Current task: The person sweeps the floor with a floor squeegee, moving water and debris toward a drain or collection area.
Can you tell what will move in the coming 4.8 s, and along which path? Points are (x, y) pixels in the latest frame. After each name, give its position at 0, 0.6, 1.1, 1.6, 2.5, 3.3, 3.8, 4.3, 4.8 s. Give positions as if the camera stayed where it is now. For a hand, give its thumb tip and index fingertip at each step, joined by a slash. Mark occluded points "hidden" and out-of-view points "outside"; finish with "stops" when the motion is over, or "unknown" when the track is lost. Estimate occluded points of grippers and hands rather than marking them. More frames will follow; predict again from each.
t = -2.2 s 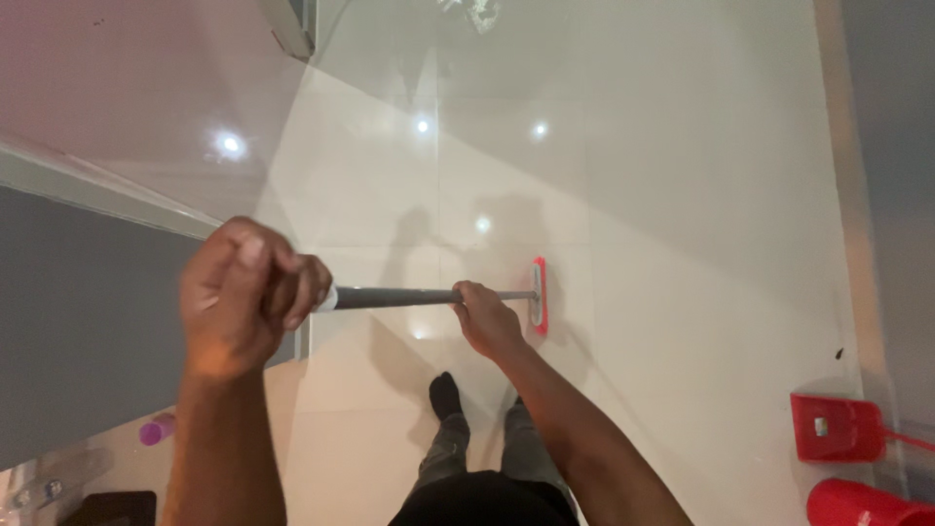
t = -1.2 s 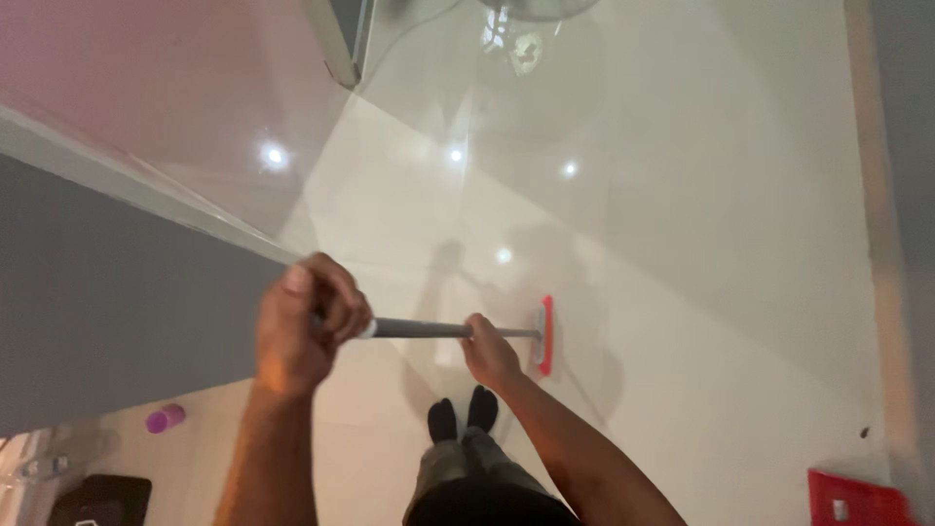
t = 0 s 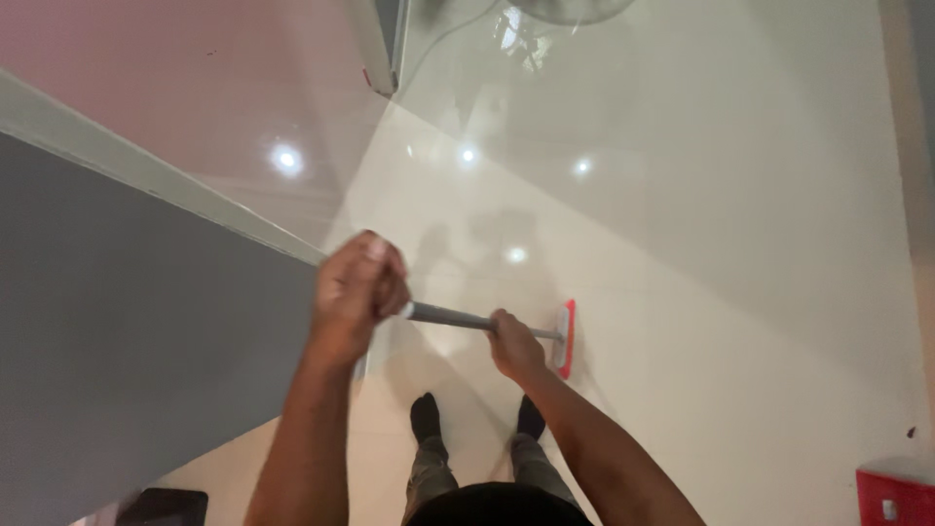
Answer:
long-handled floor squeegee with red head: (479, 323) (496, 303) (456, 310) (456, 321) (408, 347) (429, 328) (381, 317) (331, 280) (410, 295)
left hand: (377, 242)/(395, 273) (382, 247)/(398, 274) (329, 248)/(343, 278) (297, 254)/(303, 290) (256, 292)/(283, 326) (310, 261)/(330, 295) (73, 334)/(162, 260) (356, 302)/(372, 302) (424, 311)/(413, 281)
right hand: (487, 325)/(493, 322) (509, 308)/(516, 297) (468, 313)/(474, 308) (472, 324)/(478, 323) (426, 347)/(434, 341) (449, 329)/(454, 328) (379, 331)/(392, 321) (279, 264)/(293, 259) (518, 283)/(440, 299)

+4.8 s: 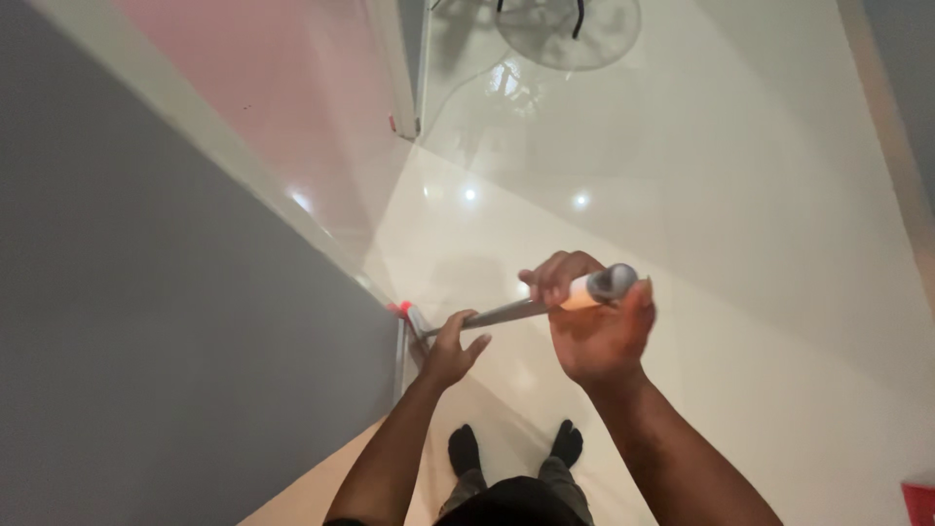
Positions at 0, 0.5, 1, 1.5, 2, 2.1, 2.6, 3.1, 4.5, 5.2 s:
long-handled floor squeegee with red head: (494, 316) (523, 304) (586, 290) (645, 285) (607, 284) (631, 280) (695, 263) (611, 259) (712, 262) (814, 240)
left hand: (485, 336)/(474, 308) (497, 324)/(490, 317) (545, 310)/(538, 302) (588, 307)/(584, 308) (555, 308)/(550, 301) (578, 302)/(575, 296) (641, 287)/(633, 287) (568, 282)/(563, 271) (646, 286)/(636, 281) (734, 264)/(728, 261)
right hand: (652, 282)/(565, 305) (674, 248)/(635, 264) (772, 220)/(760, 253) (911, 220)/(893, 245) (751, 221)/(755, 248) (797, 217)/(789, 239) outside (731, 187)/(735, 218) (893, 197)/(887, 225) outside

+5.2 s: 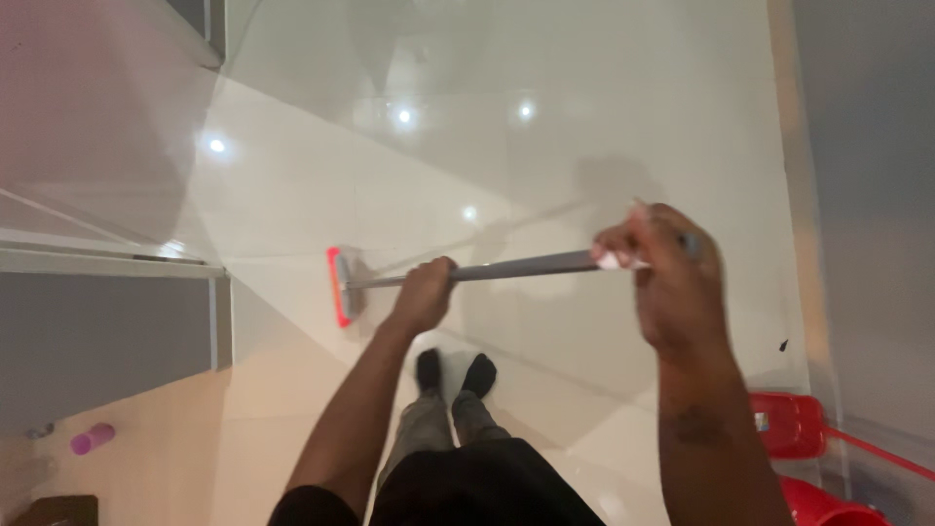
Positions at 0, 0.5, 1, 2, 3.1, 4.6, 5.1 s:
long-handled floor squeegee with red head: (470, 273) (371, 281) (513, 255) (529, 250) (635, 273) (689, 241) (559, 245)
left hand: (454, 278)/(451, 273) (365, 289)/(362, 283) (499, 264)/(496, 260) (504, 261)/(500, 250) (585, 273)/(580, 263) (634, 255)/(627, 249) (518, 252)/(513, 245)
right hand: (642, 207)/(635, 251) (428, 244)/(424, 273) (672, 194)/(667, 229) (675, 192)/(673, 233) (854, 215)/(853, 260) outside (690, 195)/(678, 228)

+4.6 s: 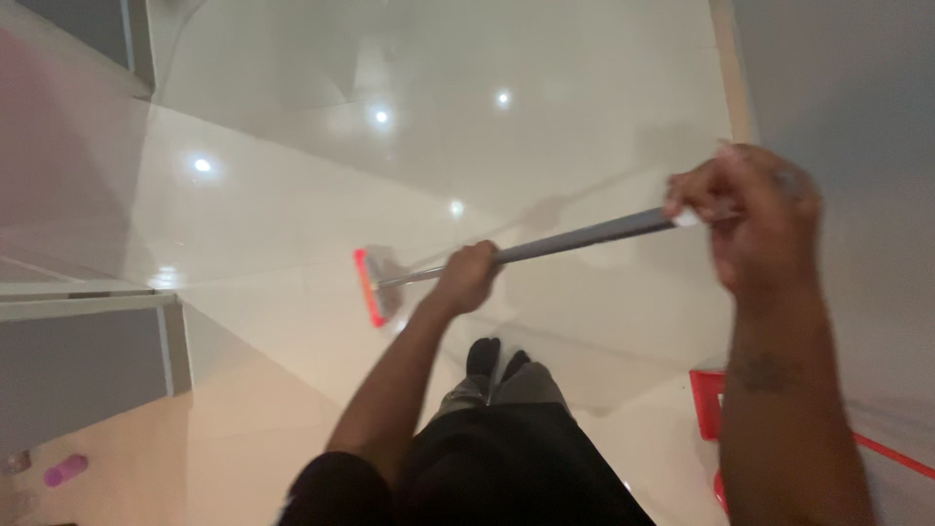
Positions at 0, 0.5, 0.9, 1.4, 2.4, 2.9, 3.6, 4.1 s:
long-handled floor squeegee with red head: (519, 253) (415, 266) (493, 248) (608, 237) (605, 252) (653, 237) (597, 259) (637, 243)
left hand: (500, 264)/(494, 258) (403, 270)/(398, 263) (468, 260)/(463, 255) (574, 248)/(567, 245) (566, 264)/(559, 255) (597, 250)/(592, 246) (557, 267)/(548, 262) (591, 260)/(579, 254)
right hand: (730, 154)/(723, 199) (487, 213)/(487, 247) (614, 181)/(617, 220) (842, 146)/(838, 184) (786, 175)/(782, 227) (932, 148)/(921, 193) (776, 193)/(767, 239) (893, 133)/(893, 173)

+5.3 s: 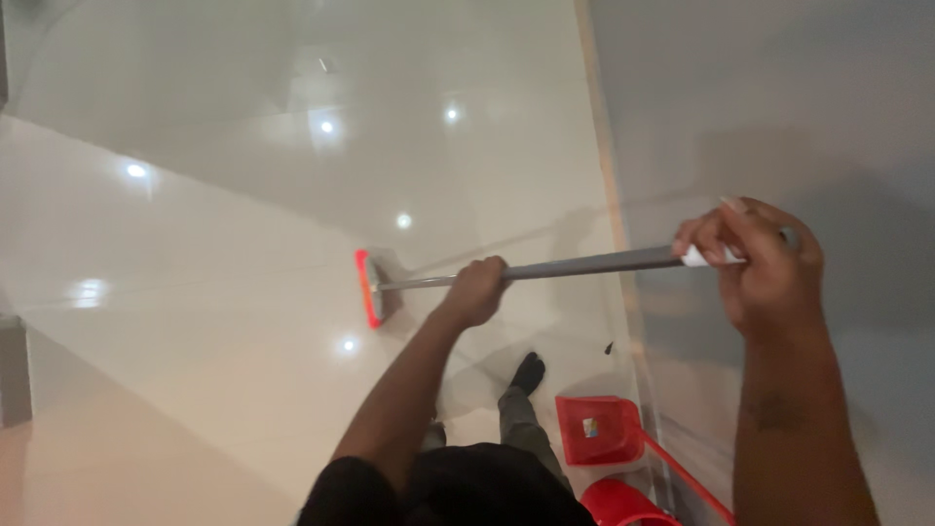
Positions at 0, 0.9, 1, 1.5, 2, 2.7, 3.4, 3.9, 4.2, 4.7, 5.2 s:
long-handled floor squeegee with red head: (523, 272) (520, 272) (550, 271) (508, 279) (533, 280) (567, 283) (645, 267) (573, 274) (500, 283) (607, 261) (690, 266)
left hand: (509, 278)/(501, 275) (496, 278)/(490, 274) (525, 275)/(518, 270) (478, 286)/(473, 285) (502, 281)/(495, 276) (524, 290)/(518, 286) (601, 268)/(594, 264) (536, 282)/(530, 276) (471, 293)/(465, 288) (570, 269)/(562, 263) (632, 275)/(625, 268)
right hand: (727, 204)/(706, 237) (662, 217)/(648, 252) (714, 203)/(700, 250) (675, 216)/(661, 250) (669, 230)/(655, 269) (751, 224)/(735, 265) (889, 202)/(859, 256) (780, 188)/(772, 235) (618, 235)/(609, 271) (781, 205)/(754, 243) outside

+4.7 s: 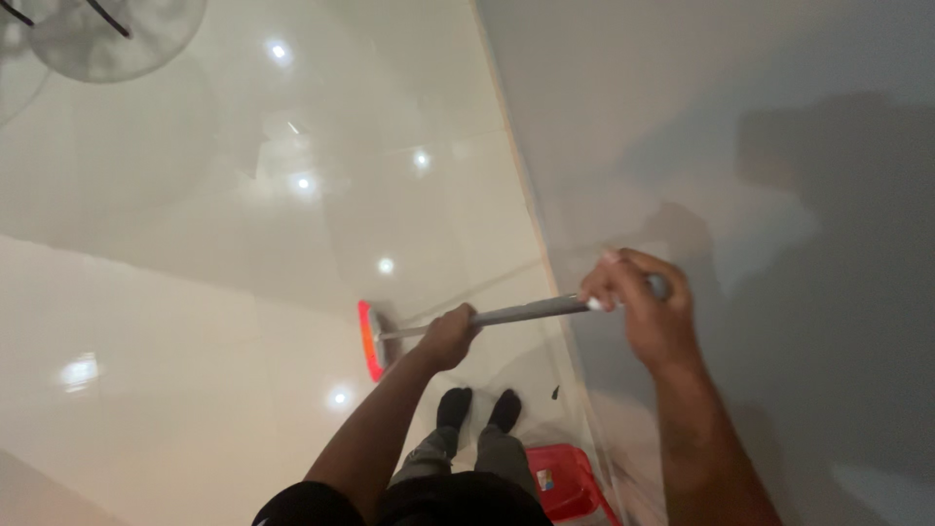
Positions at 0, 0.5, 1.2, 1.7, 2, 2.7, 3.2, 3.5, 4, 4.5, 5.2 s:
long-handled floor squeegee with red head: (494, 317) (563, 318) (685, 295) (649, 269) (668, 267) (569, 302) (516, 300) (495, 296) (418, 315) (495, 308) (398, 299)
left hand: (478, 326)/(471, 320) (532, 327)/(526, 321) (634, 305)/(622, 297) (665, 278)/(653, 272) (683, 254)/(671, 232) (598, 236)/(598, 266) (449, 226)/(454, 256) (425, 223)/(436, 265) (262, 258)/(279, 313) (416, 253)/(422, 294) (269, 224)/(297, 265)
right hand: (606, 259)/(591, 295) (753, 242)/(741, 291) (908, 213)/(886, 267) outside (802, 303)/(770, 287) (534, 316)/(542, 292) (513, 319)/(522, 304) (494, 303)/(504, 301) (430, 327)/(439, 315) (500, 319)/(507, 307) (413, 313)/(424, 308)

